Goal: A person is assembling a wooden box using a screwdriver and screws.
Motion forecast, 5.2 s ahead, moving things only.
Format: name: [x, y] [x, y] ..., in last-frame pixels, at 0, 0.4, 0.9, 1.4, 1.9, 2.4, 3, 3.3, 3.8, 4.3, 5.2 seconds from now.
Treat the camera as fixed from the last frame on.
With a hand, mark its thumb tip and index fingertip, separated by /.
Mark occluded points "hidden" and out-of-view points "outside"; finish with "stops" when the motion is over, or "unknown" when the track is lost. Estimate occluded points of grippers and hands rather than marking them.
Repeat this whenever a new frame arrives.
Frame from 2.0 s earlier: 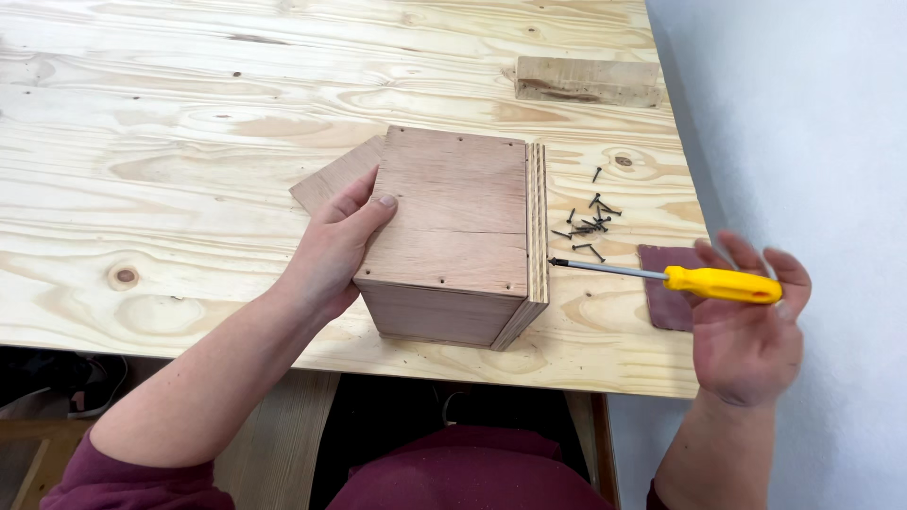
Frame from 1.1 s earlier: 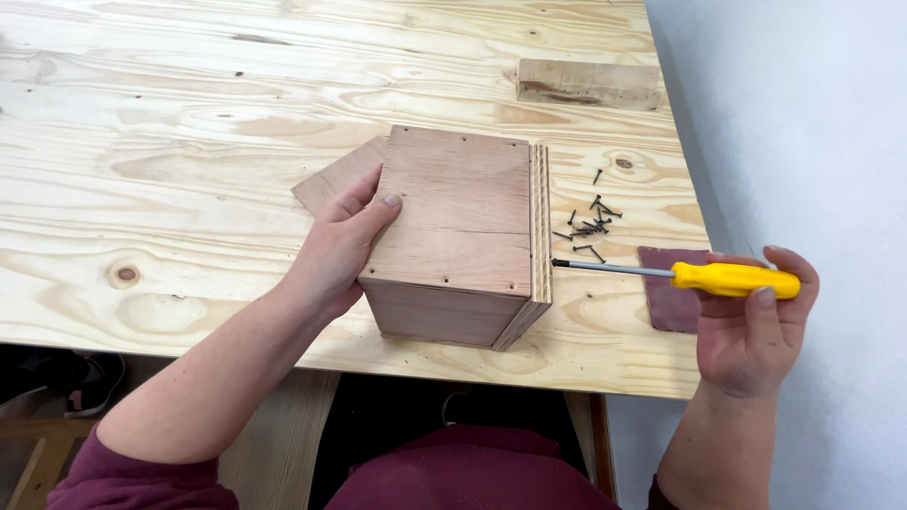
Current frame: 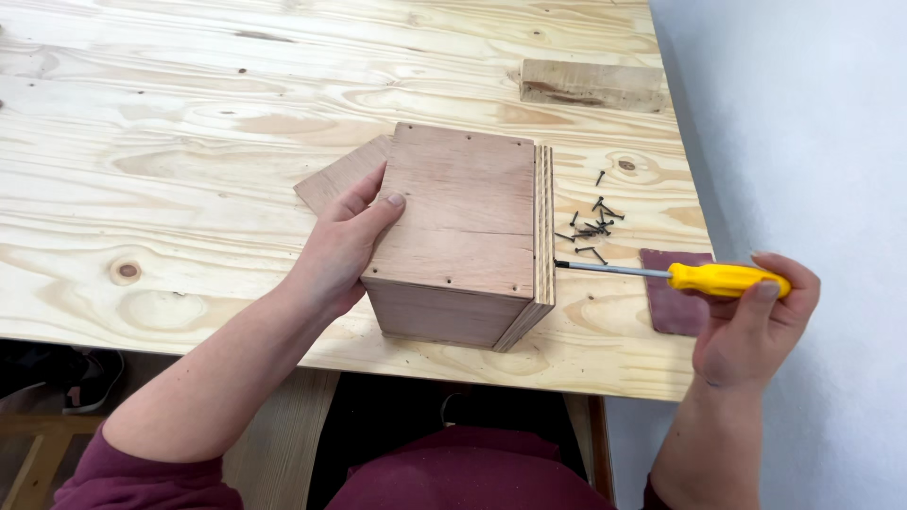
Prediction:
plywood box: [456, 235] [463, 234] [461, 238] [460, 237] [462, 237] [464, 233] [472, 225] stops
yellow-handled screwdriver: [683, 276] [688, 295] [677, 293] [685, 290] [653, 313] [599, 324] stops
black screw: [599, 256] [599, 256] [599, 256] [599, 256] [599, 256] [599, 256] [607, 242] [614, 193] [587, 185] stops
left hand: [400, 197]/[413, 158] [410, 197]/[413, 154] [420, 213]/[422, 160] [419, 209]/[421, 159] [419, 206]/[427, 155] [409, 245]/[404, 182] [407, 214]/[417, 185] stops
right hand: [776, 281]/[763, 264] [712, 304]/[752, 295] [681, 331]/[713, 280] [687, 300]/[696, 319] [653, 324]/[652, 321] [611, 281]/[617, 268] [602, 254]/[607, 250] [609, 197]/[612, 193] [593, 188]/[593, 191] [581, 197]/[590, 177] [587, 188]/[590, 187]

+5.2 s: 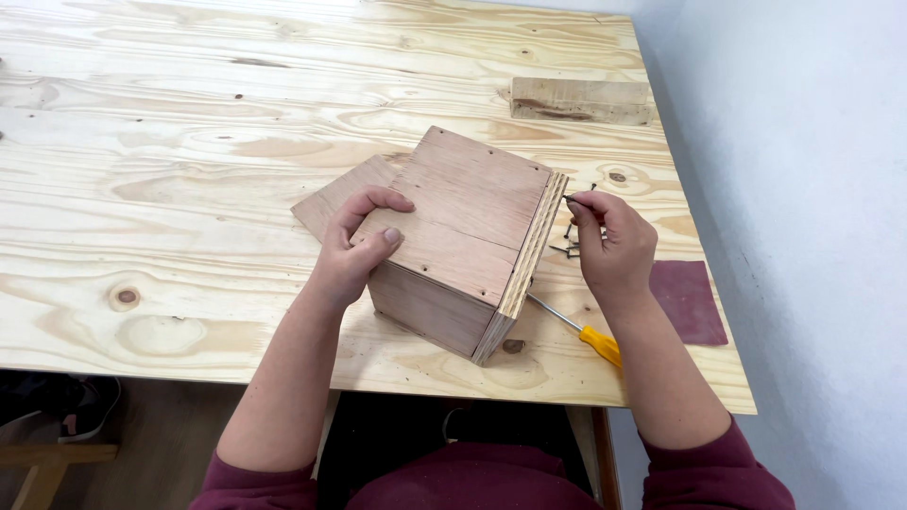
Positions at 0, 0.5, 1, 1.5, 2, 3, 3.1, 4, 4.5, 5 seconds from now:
yellow-handled screwdriver: [590, 336] [591, 336] [688, 292] [667, 275] [675, 267] [685, 228] [679, 227] stops
right hand: [575, 203]/[577, 201] [580, 339]/[609, 315] [696, 313]/[706, 285] [675, 295]/[682, 267] [698, 307]/[706, 274] [771, 227]/[768, 221] [762, 241]/[767, 220] [732, 240]/[762, 225] [750, 237]/[789, 216] [745, 247]/[761, 232]

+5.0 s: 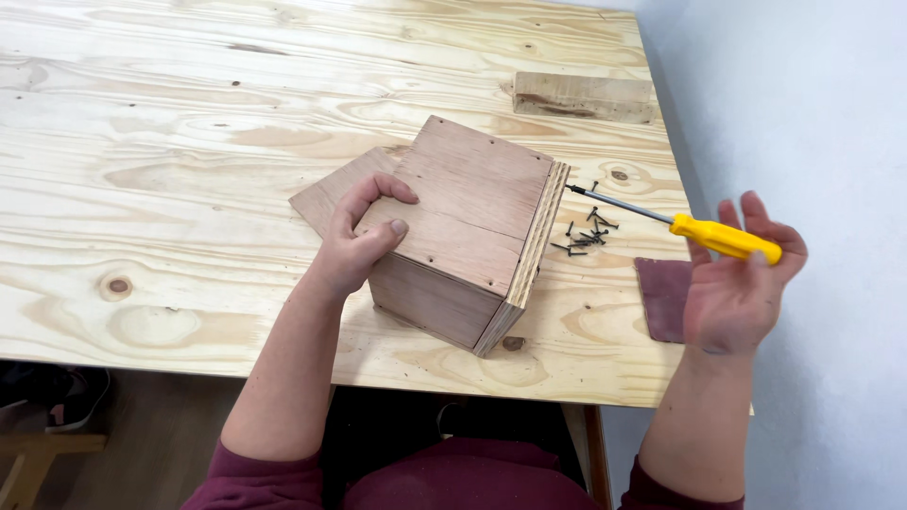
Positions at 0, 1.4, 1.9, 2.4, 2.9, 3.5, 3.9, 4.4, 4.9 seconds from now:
yellow-handled screwdriver: [685, 225] [679, 233] [679, 231] [681, 228] [672, 232] [671, 238] [670, 233] [672, 224] [684, 317]
left hand: [397, 225]/[407, 203] [396, 226]/[404, 204] [394, 228]/[404, 205] [395, 226]/[405, 203] [396, 227]/[404, 204] [396, 228]/[404, 203] [394, 230]/[402, 207] [395, 229]/[404, 207] [431, 193]/[397, 140]
right hand: [753, 247]/[769, 232] [743, 254]/[759, 239] [735, 259]/[764, 242] [762, 248]/[791, 224] [737, 265]/[764, 234] [737, 270]/[764, 236] [720, 263]/[753, 238] [745, 217]/[728, 253] [729, 332]/[679, 329]

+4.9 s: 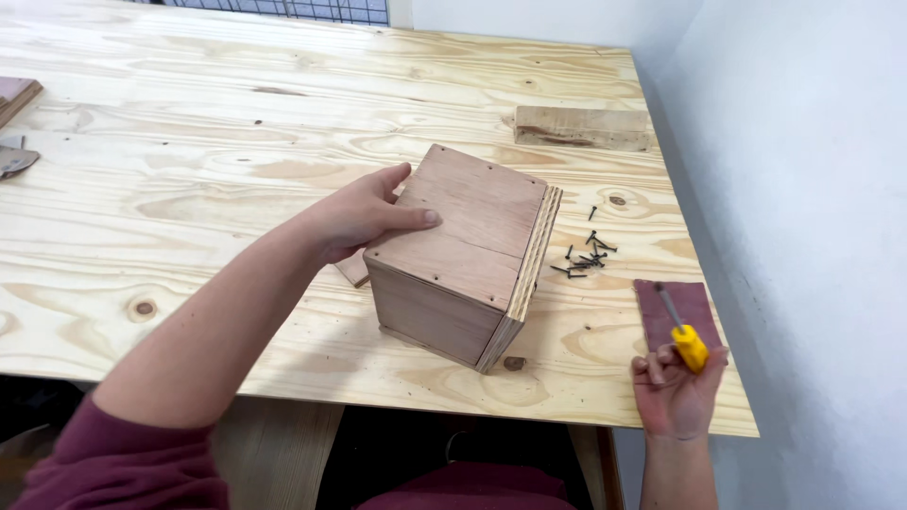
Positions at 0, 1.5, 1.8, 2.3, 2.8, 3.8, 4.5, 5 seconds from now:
plywood box: [461, 256] [494, 230] stops
yellow-handled screwdriver: [685, 336] [705, 331] [701, 332] [695, 330] [694, 334] [544, 383] [656, 364] [649, 365]
square plywood panel: [356, 266] [356, 266] [356, 266] [379, 211] [319, 202] [522, 352] [608, 228] [564, 249]
left hand: [434, 217]/[405, 171] [413, 208]/[417, 224] [365, 210]/[330, 151] [402, 255]/[364, 182] [306, 232]/[263, 179] [500, 430]/[449, 331] [488, 242]/[520, 193] [482, 254]/[505, 214]
right hand: [729, 350]/[680, 348] [738, 346]/[698, 351] [734, 345]/[692, 353] [731, 343]/[692, 350] [731, 351]/[688, 354] [597, 393]/[568, 383] [705, 389]/[678, 379] [699, 386]/[671, 375]

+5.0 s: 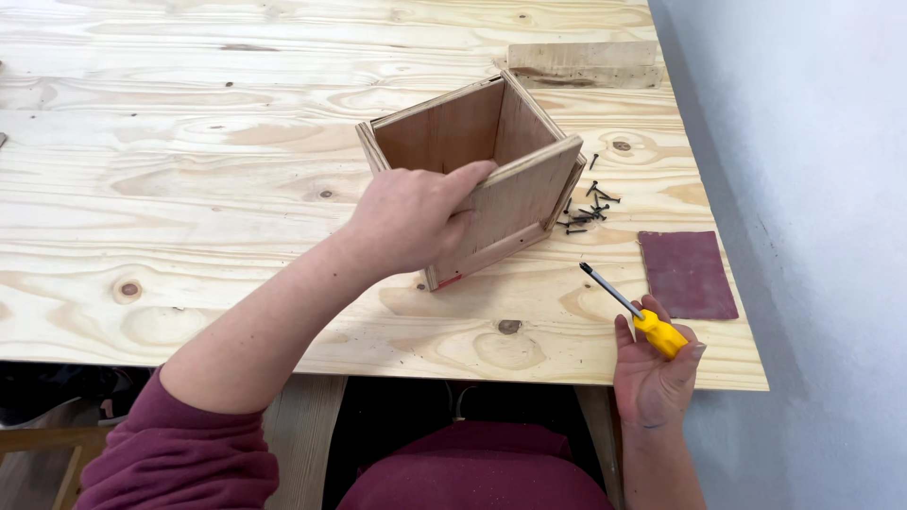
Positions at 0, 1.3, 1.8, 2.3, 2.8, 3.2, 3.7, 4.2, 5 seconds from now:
plywood box: [468, 177] [475, 176] [454, 180] [440, 214] stops
yellow-handled screwdriver: [648, 323] [635, 320] [641, 324] [616, 316] [611, 316] [622, 317] [584, 328] [568, 323] [568, 323]
square plywood panel: [507, 208] [484, 208] hidden hidden [238, 198] hidden [336, 166] [329, 184] [384, 187]
left hand: [458, 214]/[484, 168] [467, 226]/[438, 234] [364, 119]/[376, 149] [337, 177]/[355, 199] [346, 192]/[349, 156] [353, 206]/[359, 174] [336, 205]/[338, 169] [339, 206]/[337, 170] [353, 213]/[359, 171]
right hand: [700, 343]/[671, 332] [691, 340]/[663, 326] [697, 337]/[666, 324] [695, 333]/[664, 321] [694, 332]/[663, 322] [694, 336]/[662, 322] [639, 338]/[641, 337] [579, 257]/[582, 236] [565, 235]/[569, 231]

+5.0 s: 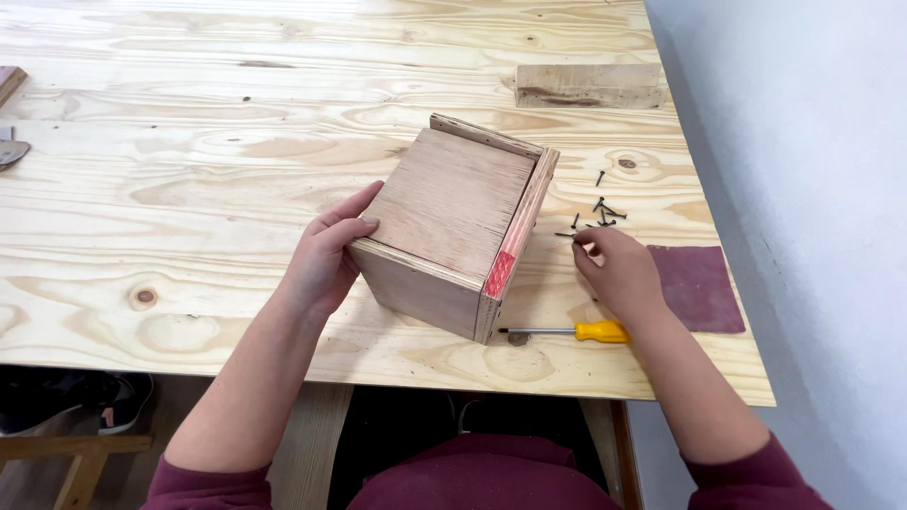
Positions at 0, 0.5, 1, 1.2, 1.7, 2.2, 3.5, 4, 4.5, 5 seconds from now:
yellow-handled screwdriver: [585, 331] [585, 331] [585, 331] [585, 331] [585, 331] [585, 331] [645, 341] [634, 333] [639, 307] [639, 301]
black screw: [580, 244] [531, 265] [529, 270] [528, 271] [526, 262] [522, 263] [528, 267] [529, 268] [523, 267] [521, 267]
right hand: [573, 249]/[576, 245] [540, 277]/[551, 271] [535, 284]/[544, 280] [538, 284]/[544, 280] [536, 270]/[540, 263] [528, 269]/[531, 268] [678, 377]/[687, 349] [676, 370]/[676, 337] [712, 338]/[719, 303] [730, 337]/[727, 298]

